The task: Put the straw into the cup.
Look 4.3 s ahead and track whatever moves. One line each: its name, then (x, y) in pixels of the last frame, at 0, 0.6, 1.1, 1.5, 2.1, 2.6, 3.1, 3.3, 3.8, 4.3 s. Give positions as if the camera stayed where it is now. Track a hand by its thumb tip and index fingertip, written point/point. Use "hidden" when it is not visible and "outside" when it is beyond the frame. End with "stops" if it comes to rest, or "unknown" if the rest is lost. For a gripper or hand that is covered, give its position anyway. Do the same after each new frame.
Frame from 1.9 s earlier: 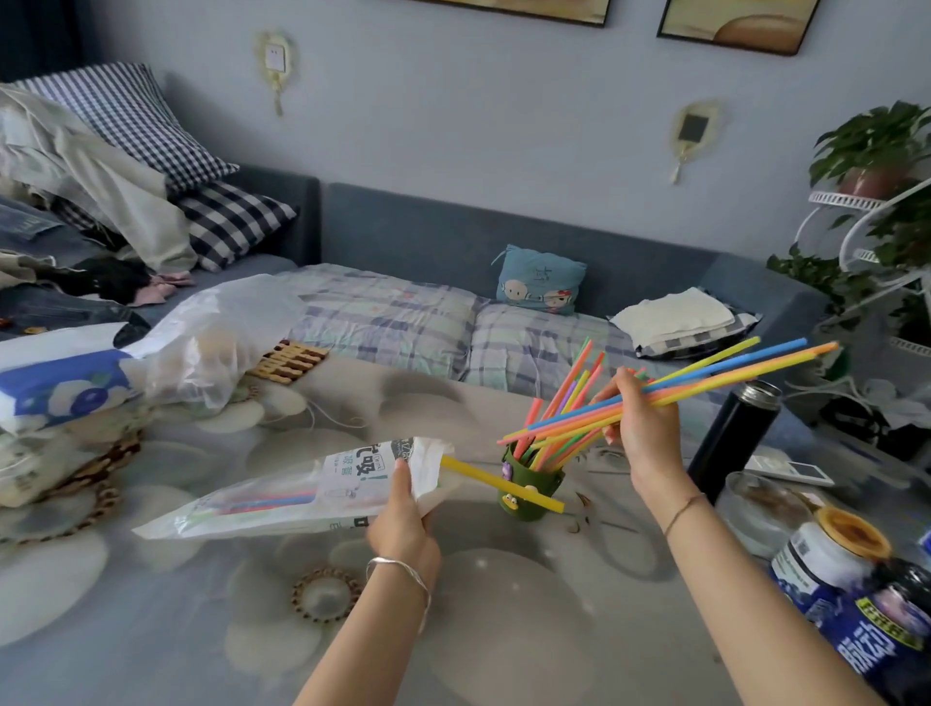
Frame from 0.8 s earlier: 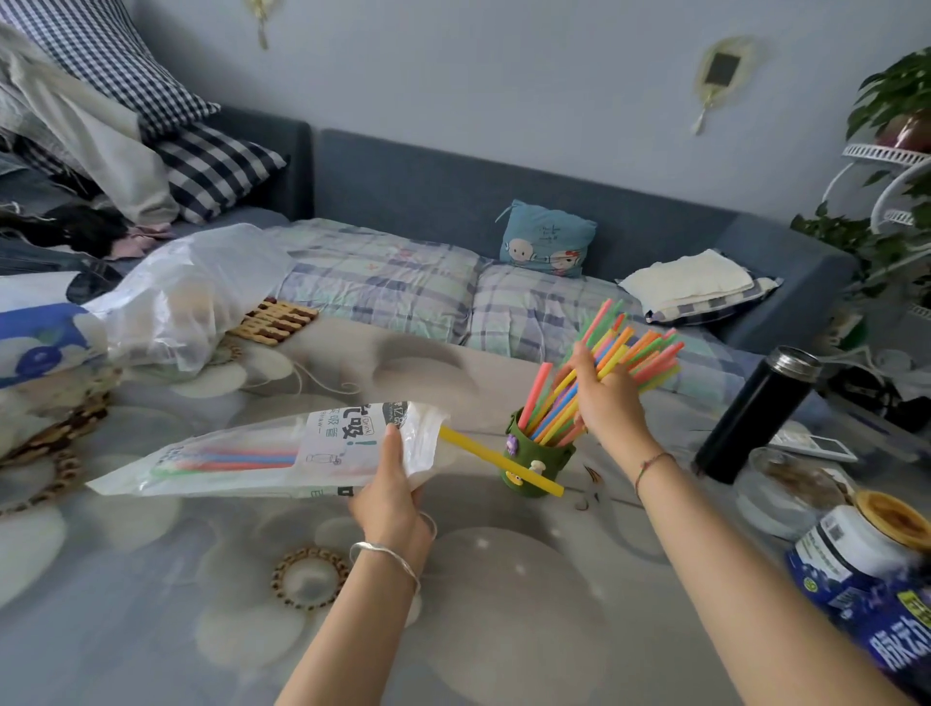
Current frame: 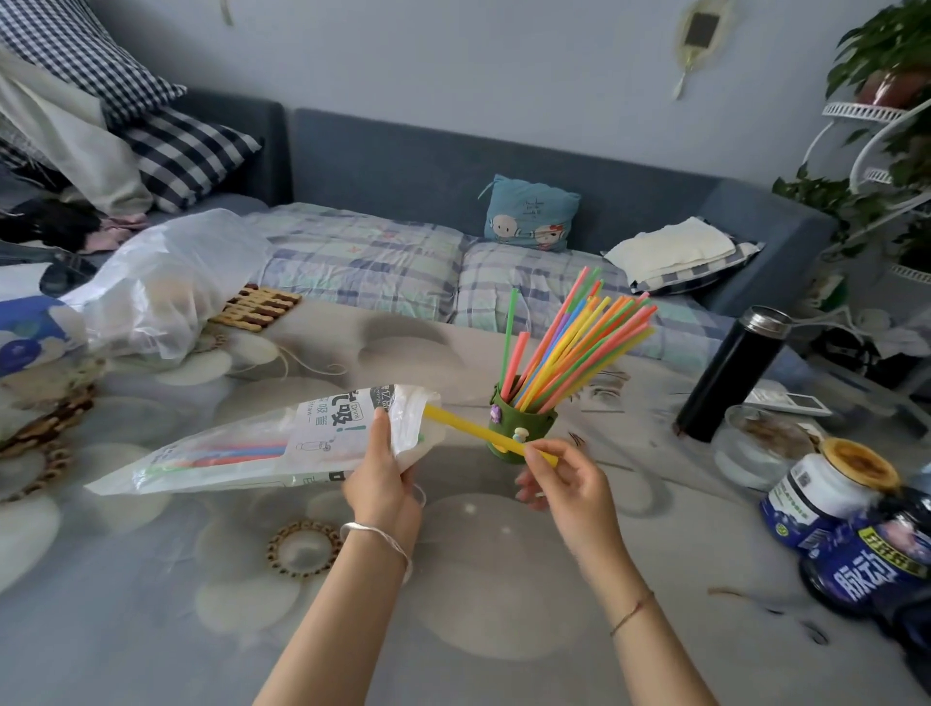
translucent plastic straw wrapper: (274, 444) (272, 440) (282, 436) (269, 417) (373, 377) (281, 412) (280, 434) (304, 439) (297, 452) (304, 447)
thick yellow straw: (468, 426) (628, 385) (555, 391) (551, 390) (551, 390) (551, 390) (551, 390) (551, 390) (551, 390) hidden
bunch of purple, blue, pink and green straws: hidden hidden hidden hidden (375, 357) (422, 438) (497, 446) (524, 461) (681, 445) (585, 349)
left hand: (393, 411)/(396, 424) (390, 409)/(383, 422) (397, 408)/(396, 422) (406, 413)/(400, 419) (496, 426)/(485, 402) (391, 407)/(404, 408) (378, 414)/(398, 411) (396, 425)/(404, 423) (383, 431)/(393, 436) (388, 425)/(400, 430)
right hand: (526, 453)/(524, 454) (695, 362)/(685, 375) (571, 361)/(570, 377) (536, 443)/(506, 444) (491, 477)/(504, 455) (534, 433)/(531, 454) (551, 423)/(531, 438) (514, 429)/(503, 443) (641, 406)/(615, 422) (548, 341)/(545, 369)

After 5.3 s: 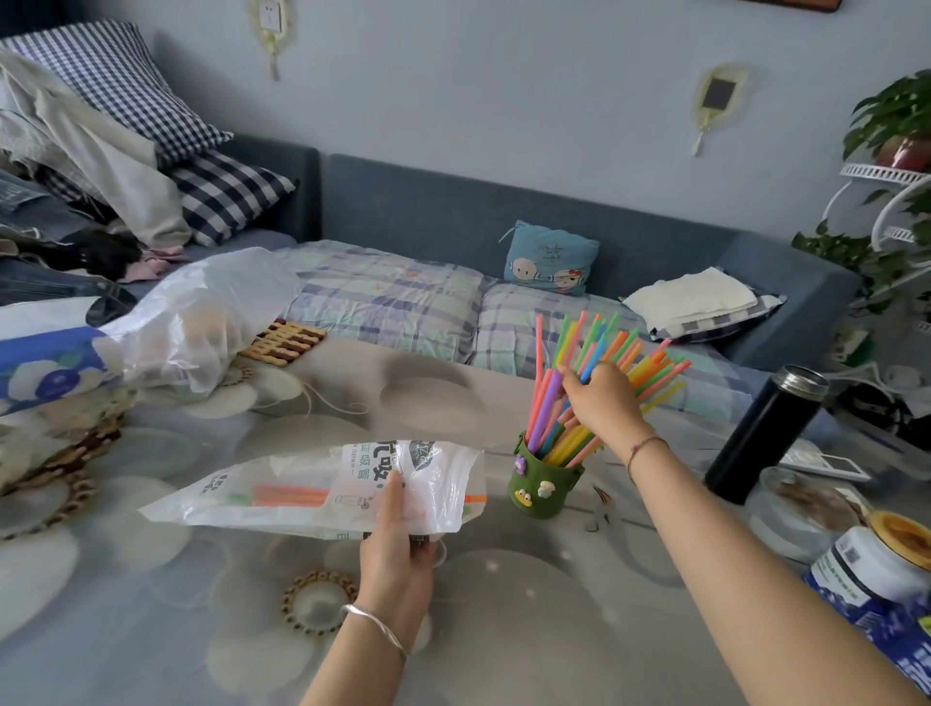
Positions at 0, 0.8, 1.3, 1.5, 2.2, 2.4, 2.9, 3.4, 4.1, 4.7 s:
translucent plastic straw wrapper: (323, 491) (312, 478) (427, 404) (374, 404) (304, 478) (321, 481) (297, 480) (294, 471) (308, 473) (360, 464)
bunch of purple, blue, pink and green straws: (564, 396) (580, 415) (580, 415) (580, 415) (580, 415) (580, 415) (580, 415) hidden hidden hidden
bunch of thin orange and red straws: hidden hidden hidden (381, 439) (448, 497) (473, 497) (679, 385) (581, 406) (568, 409) (568, 409)
bunch of green, pink and orange straws: hidden hidden hidden hidden hidden hidden hidden (319, 484) (300, 481) (344, 469)
left hand: (407, 469)/(417, 473) (407, 461)/(419, 468) (478, 477)/(479, 467) (462, 465)/(461, 462) (405, 465)/(419, 462) (414, 467)/(427, 469) (391, 464)/(395, 463) (393, 460)/(393, 454) (404, 461)/(419, 461) (337, 451)/(400, 430)
right hand: (561, 360)/(563, 392) (573, 364)/(564, 345) (505, 519)/(485, 475) (496, 513)/(479, 508) (525, 492)/(519, 496) (541, 485)/(520, 490) (679, 370)/(666, 389) (567, 401)/(578, 420) (459, 499)/(473, 526) (490, 506)/(478, 520)

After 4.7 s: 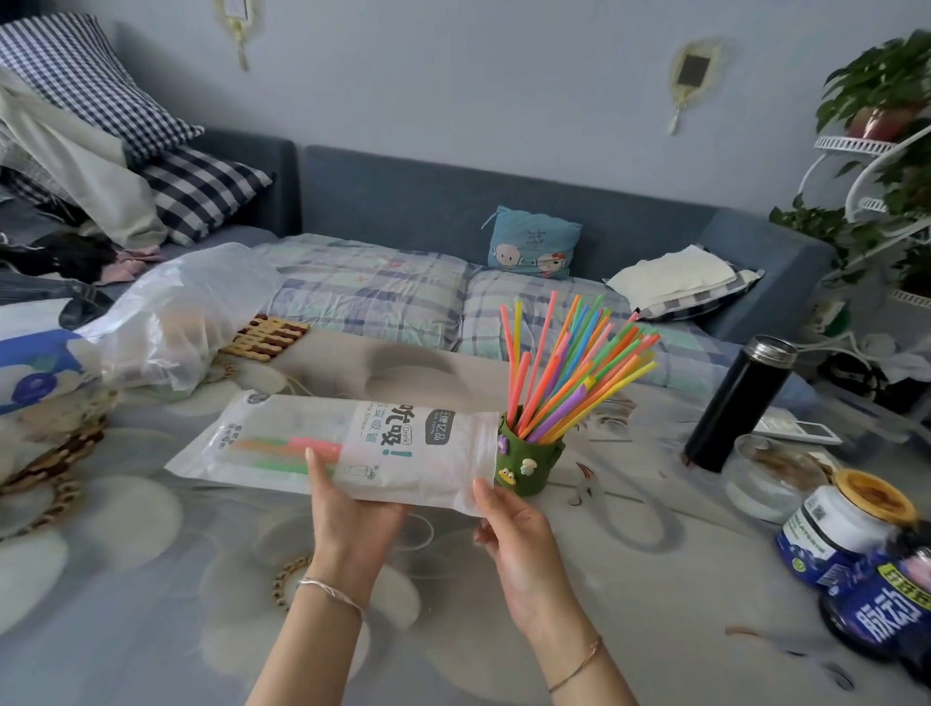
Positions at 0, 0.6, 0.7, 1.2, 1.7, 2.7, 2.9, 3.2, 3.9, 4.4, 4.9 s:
translucent plastic straw wrapper: (342, 450) (357, 387) (398, 383) (303, 410) (312, 457) (296, 466) (302, 465) (301, 465) (306, 466) (303, 465) (326, 439)
bunch of green, pink and orange straws: (327, 456) (348, 401) (402, 421) (373, 468) (485, 496) (645, 438) (603, 401) (565, 376) (548, 379) (539, 384) (539, 379)
left hand: (319, 439)/(382, 416) (433, 441)/(435, 427) (455, 450)/(456, 437) (376, 427)/(372, 411) (366, 450)/(376, 444) (356, 453)/(355, 445) (358, 451)/(357, 443) (355, 450)/(357, 440) (363, 461)/(360, 444) (363, 458)/(360, 444) (363, 426)/(376, 419)
right hand: (470, 483)/(458, 497) (520, 496)/(483, 483) (508, 502)/(473, 482) (470, 498)/(467, 518) (506, 472)/(500, 489) (588, 416)/(577, 428) (553, 390)/(546, 397) (541, 372)/(551, 405) (524, 361)/(539, 386) (543, 317)/(555, 313) (515, 371)/(520, 332)

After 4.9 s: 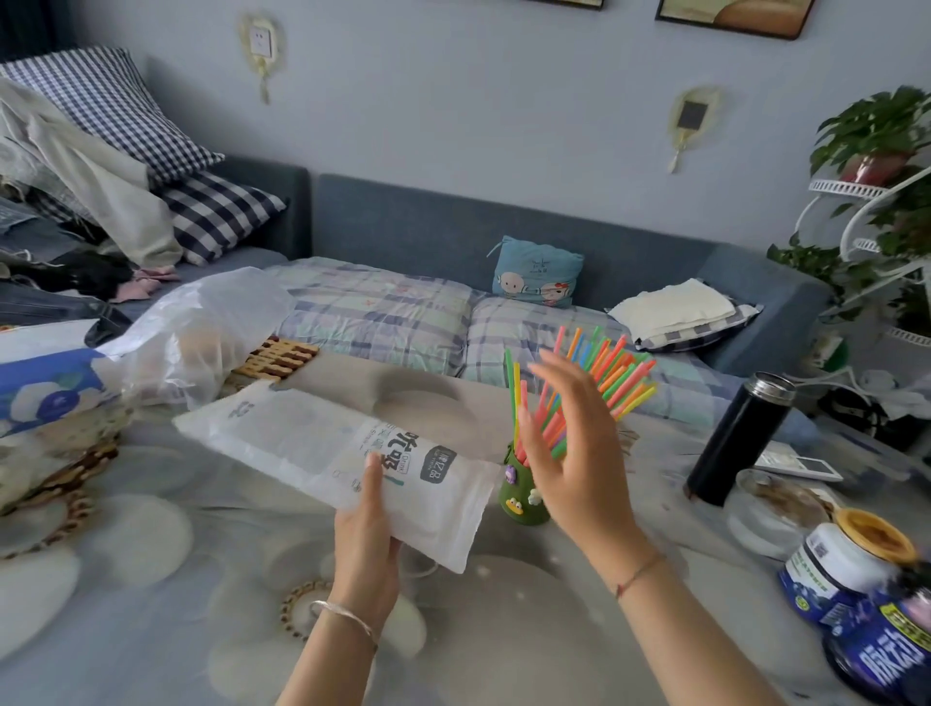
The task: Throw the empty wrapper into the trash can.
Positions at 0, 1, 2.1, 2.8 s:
translucent plastic straw wrapper: (342, 463) (342, 508) outside outside
left hand: (378, 451)/(389, 444) outside outside/(131, 600) outside
right hand: (527, 404)/(532, 366) (485, 617)/(463, 611) outside/(281, 568) outside

